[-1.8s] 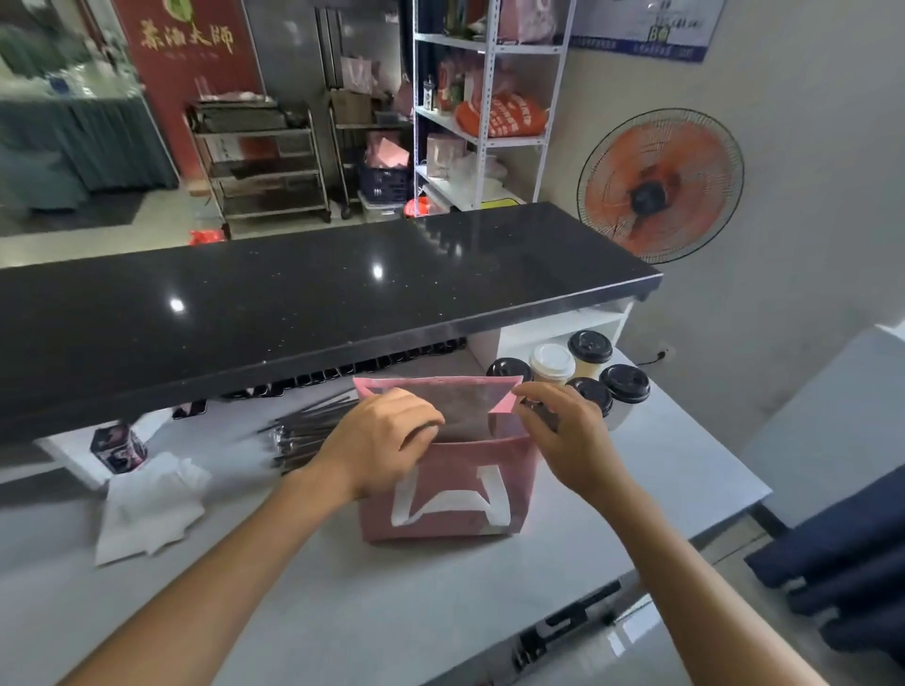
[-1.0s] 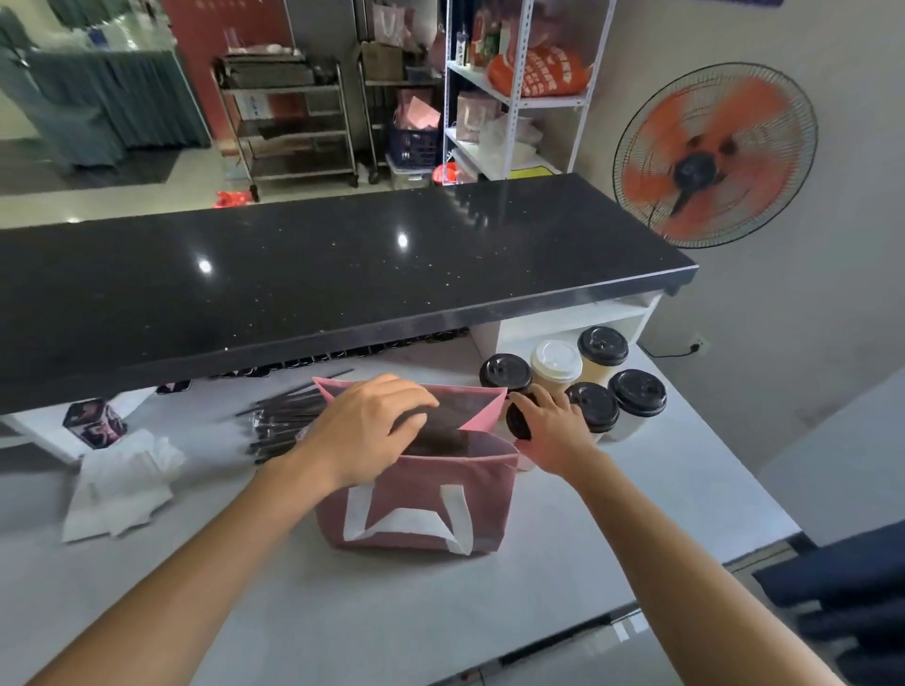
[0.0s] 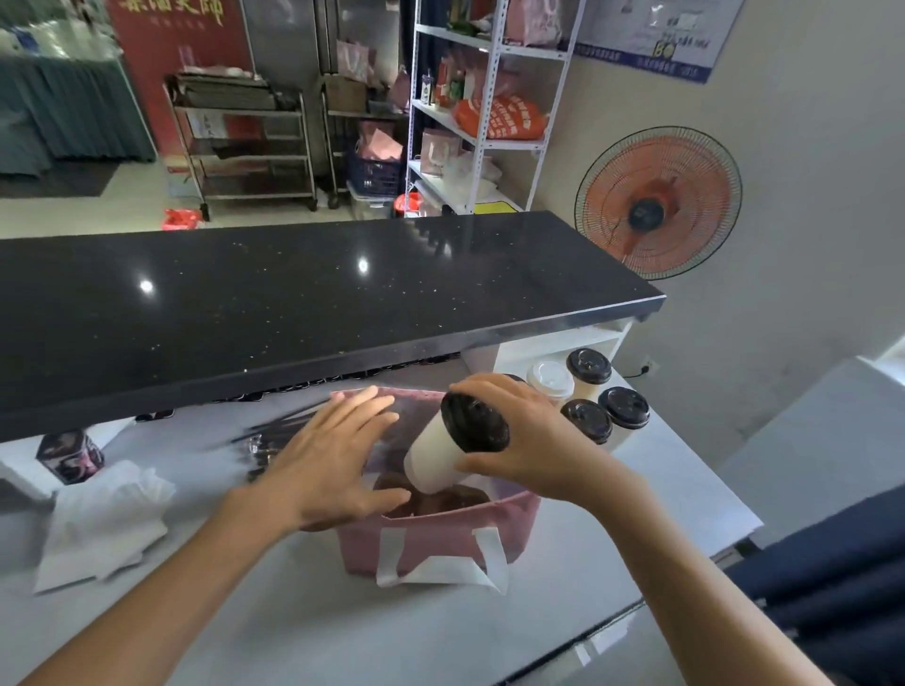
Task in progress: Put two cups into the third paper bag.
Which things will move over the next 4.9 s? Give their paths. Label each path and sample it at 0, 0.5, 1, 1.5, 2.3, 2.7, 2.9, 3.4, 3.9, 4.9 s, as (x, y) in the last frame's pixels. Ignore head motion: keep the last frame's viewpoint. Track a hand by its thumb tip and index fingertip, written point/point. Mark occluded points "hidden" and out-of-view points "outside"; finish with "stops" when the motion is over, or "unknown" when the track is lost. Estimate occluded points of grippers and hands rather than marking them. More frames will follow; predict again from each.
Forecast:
pink patterned bag with white handles: (436, 512) (414, 525) (400, 531) (396, 534) (443, 502) (461, 500) (458, 500) (439, 512) (417, 512) (417, 539)
white cup with black lid: (452, 443) (400, 486) (375, 505) (370, 500) hidden hidden hidden hidden hidden (377, 503)
brown paper cup with black lid: (511, 380) (511, 380) (511, 380) (511, 380) (511, 380) (497, 397) (499, 396) (495, 371) (486, 426) (450, 480)
left hand: (411, 490)/(400, 404) (396, 520)/(374, 408) (386, 532)/(370, 416) (384, 527)/(368, 413) (472, 463)/(465, 407) (479, 475)/(466, 393) (477, 483)/(462, 391) (477, 496)/(452, 387) (441, 486)/(434, 391) (418, 530)/(407, 407)
right hand: (458, 460)/(449, 388) (407, 494)/(388, 442) (382, 518)/(363, 464) (384, 521)/(368, 470) (514, 382)/(506, 377) (503, 411)/(492, 380) (502, 410)/(495, 382) (517, 374)/(533, 324) (485, 442)/(491, 373) (452, 498)/(440, 440)

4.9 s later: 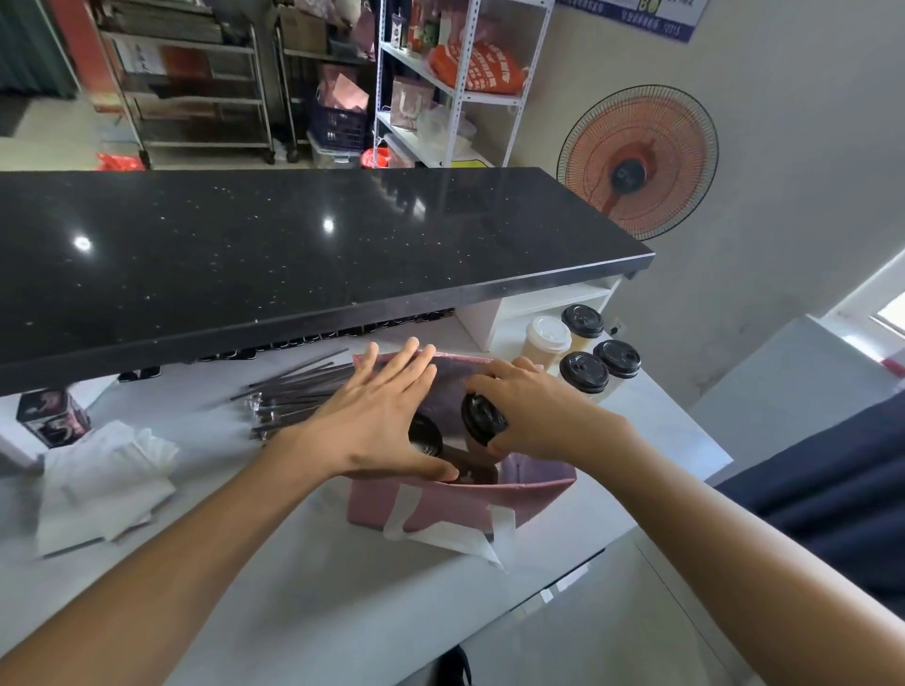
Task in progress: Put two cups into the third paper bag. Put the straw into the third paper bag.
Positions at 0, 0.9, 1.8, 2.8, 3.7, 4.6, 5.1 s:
pink patterned bag with white handles: (455, 478) (454, 485) (459, 460) (348, 538) (169, 644) (230, 562) (230, 562)
brown paper cup with black lid: (482, 423) (467, 465) hidden (395, 493) stops
left hand: (460, 468)/(434, 355) (456, 492)/(438, 374) (477, 446)/(466, 424) (186, 545)/(227, 536) (36, 537)/(75, 494) (405, 413)/(408, 404) (385, 467)/(380, 457)
right hand: (483, 440)/(467, 386) (471, 479)/(463, 436) (497, 406)/(486, 403) (383, 601)/(334, 570) (169, 614)/(144, 608) (401, 406)/(387, 401) (358, 424)/(345, 420)

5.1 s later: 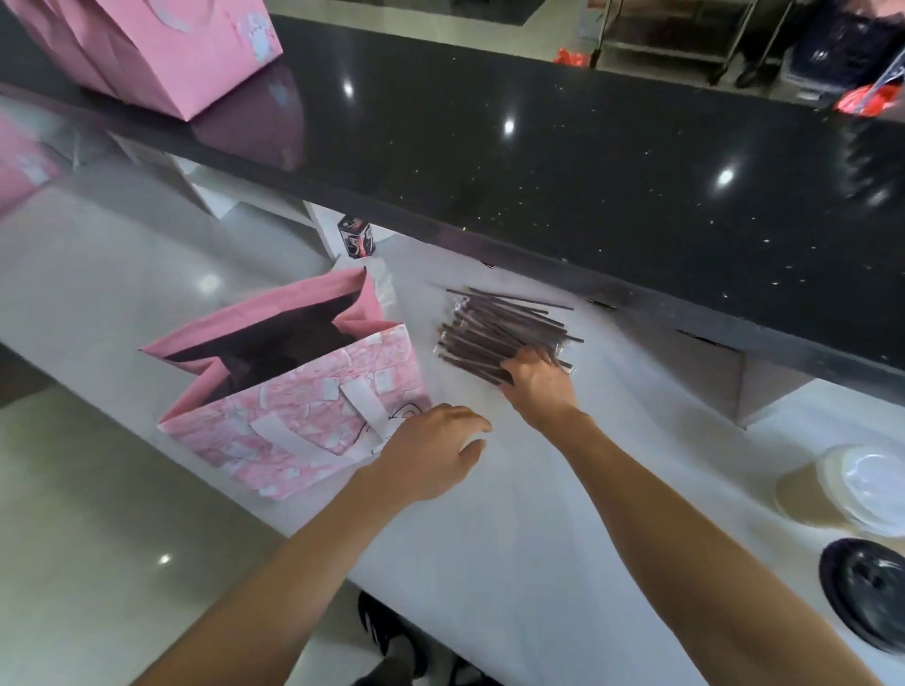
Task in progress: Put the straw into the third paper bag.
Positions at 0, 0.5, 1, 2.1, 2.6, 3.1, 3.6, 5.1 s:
pink patterned bag with white handles: (294, 393) (294, 393) (294, 393) (311, 405) (300, 407) (283, 406) (302, 405) (259, 391)
wrapped dark straws: (488, 373) (481, 376) (483, 389) (213, 238) (191, 362) (199, 391) hidden hidden
left hand: (478, 436)/(489, 425) (468, 450)/(480, 436) (454, 468)/(467, 452) (227, 357)/(244, 334) (197, 407)/(192, 353) (186, 412)/(177, 338) (181, 375)/(139, 308) (127, 364)/(112, 361)
right hand: (513, 383)/(510, 370) (510, 377)/(503, 371) (506, 389)/(501, 388) (293, 257)/(308, 261) (309, 339)/(295, 343) (300, 320)/(294, 328) (234, 342)/(197, 298) (177, 273)/(172, 274)

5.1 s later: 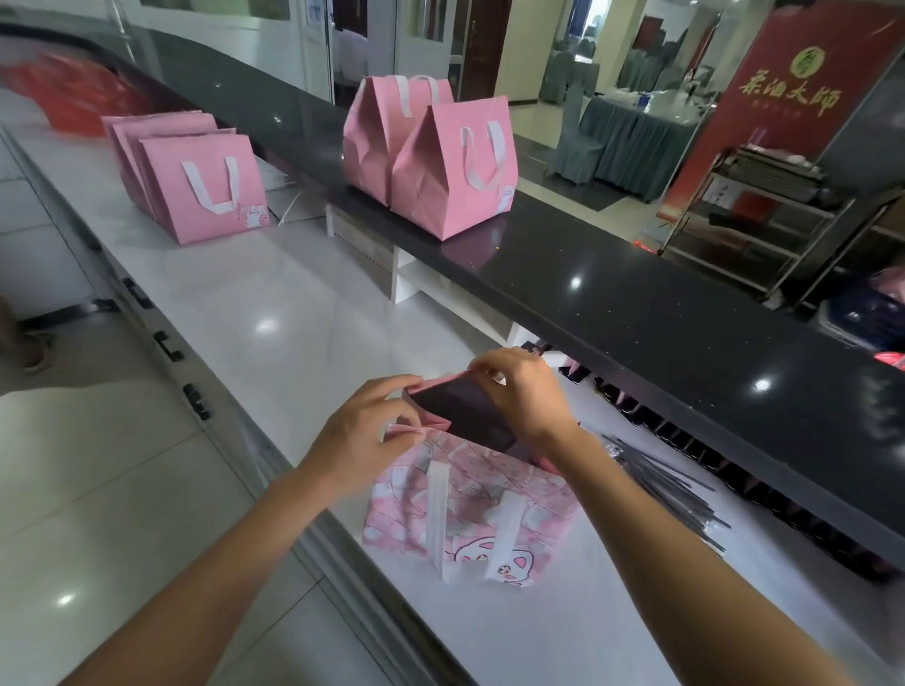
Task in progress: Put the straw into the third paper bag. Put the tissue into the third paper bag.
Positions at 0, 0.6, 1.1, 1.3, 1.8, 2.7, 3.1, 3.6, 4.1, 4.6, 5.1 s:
pink patterned bag with white handles: (474, 488) (400, 440) (382, 426) stops
white tissue: hidden hidden hidden (547, 397) (539, 412) (562, 462) (525, 470) stops
left hand: (418, 437)/(413, 433) (358, 378)/(362, 367) (575, 406)/(581, 392) (604, 437)/(600, 436) (539, 481)/(533, 474) (542, 458)/(538, 457) (526, 468)/(517, 467) (517, 472)/(510, 474) stops
right hand: (479, 375)/(472, 374) (399, 341)/(401, 337) (584, 407)/(573, 404) (622, 443)/(610, 440) (543, 437)/(550, 441) (571, 480)/(567, 450) (555, 438)/(553, 449) (539, 440)/(537, 452) (543, 434)/(536, 444) (532, 419)/(531, 415) (505, 431)/(484, 419)

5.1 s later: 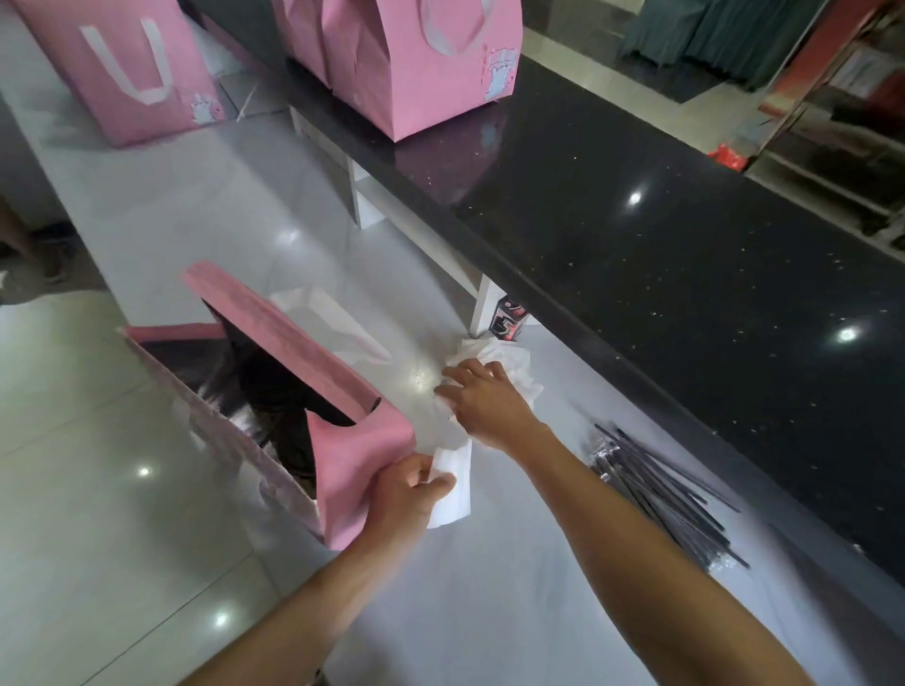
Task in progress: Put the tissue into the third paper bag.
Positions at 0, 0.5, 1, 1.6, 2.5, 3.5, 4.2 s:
pink patterned bag with white handles: (276, 410) (276, 410) (276, 410) (276, 410) (276, 410) (276, 410) (284, 440)
white tissue: (450, 485) (448, 482) (447, 487) (453, 484) (446, 470) (438, 494) (143, 355)
white tissue: (474, 389) (467, 404) (484, 413) (476, 411) (513, 433) (485, 443) (199, 340)
left hand: (451, 479)/(447, 476) (449, 475)/(447, 472) (452, 476)/(445, 482) (457, 473)/(452, 470) (445, 461)/(441, 460) (429, 408)/(466, 398) (141, 384)/(195, 349)
right hand: (465, 409)/(441, 390) (470, 410)/(454, 404) (483, 395)/(480, 393) (469, 388)/(465, 382) (561, 425)/(553, 418) (514, 428)/(506, 407) (237, 315)/(238, 304)

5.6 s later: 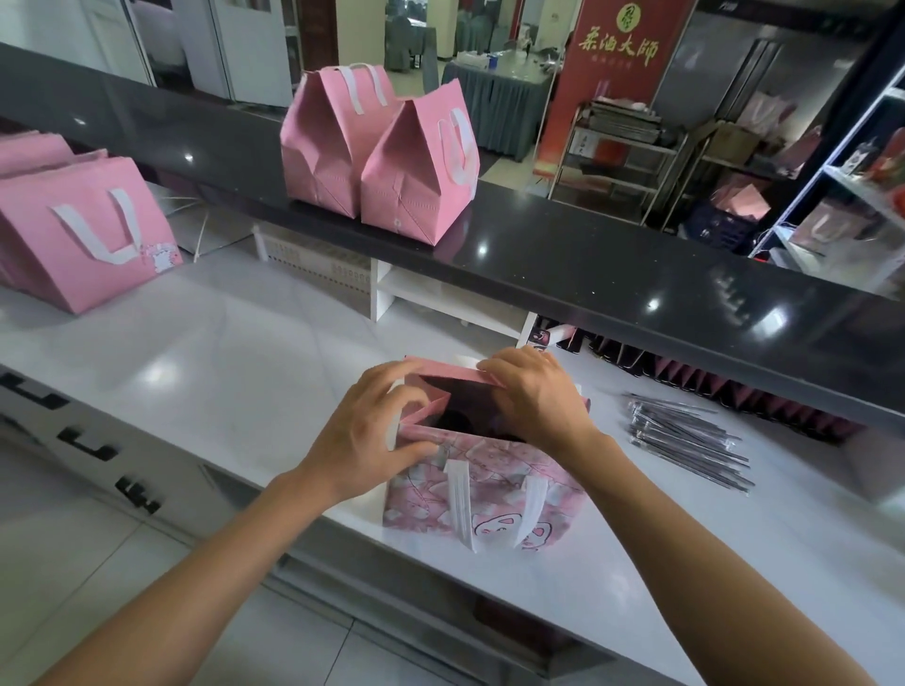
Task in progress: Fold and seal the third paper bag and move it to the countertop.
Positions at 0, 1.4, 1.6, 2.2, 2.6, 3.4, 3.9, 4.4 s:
pink patterned bag with white handles: (481, 467) (475, 482) (473, 484) (470, 488) (456, 490) (447, 479) (438, 470) (459, 464)
left hand: (436, 443)/(423, 403) (425, 434)/(445, 428) (421, 431)/(444, 427) (430, 433)/(439, 425) (433, 419)/(430, 424) (447, 425)/(466, 424) (457, 415)/(463, 418) (429, 412)/(429, 405)
right hand: (509, 387)/(491, 375) (558, 427)/(544, 431) (565, 430)/(552, 428) (495, 431)/(495, 407) (467, 422)/(474, 430) (488, 422)/(494, 431) (495, 422)/(508, 428) (562, 426)/(549, 425)

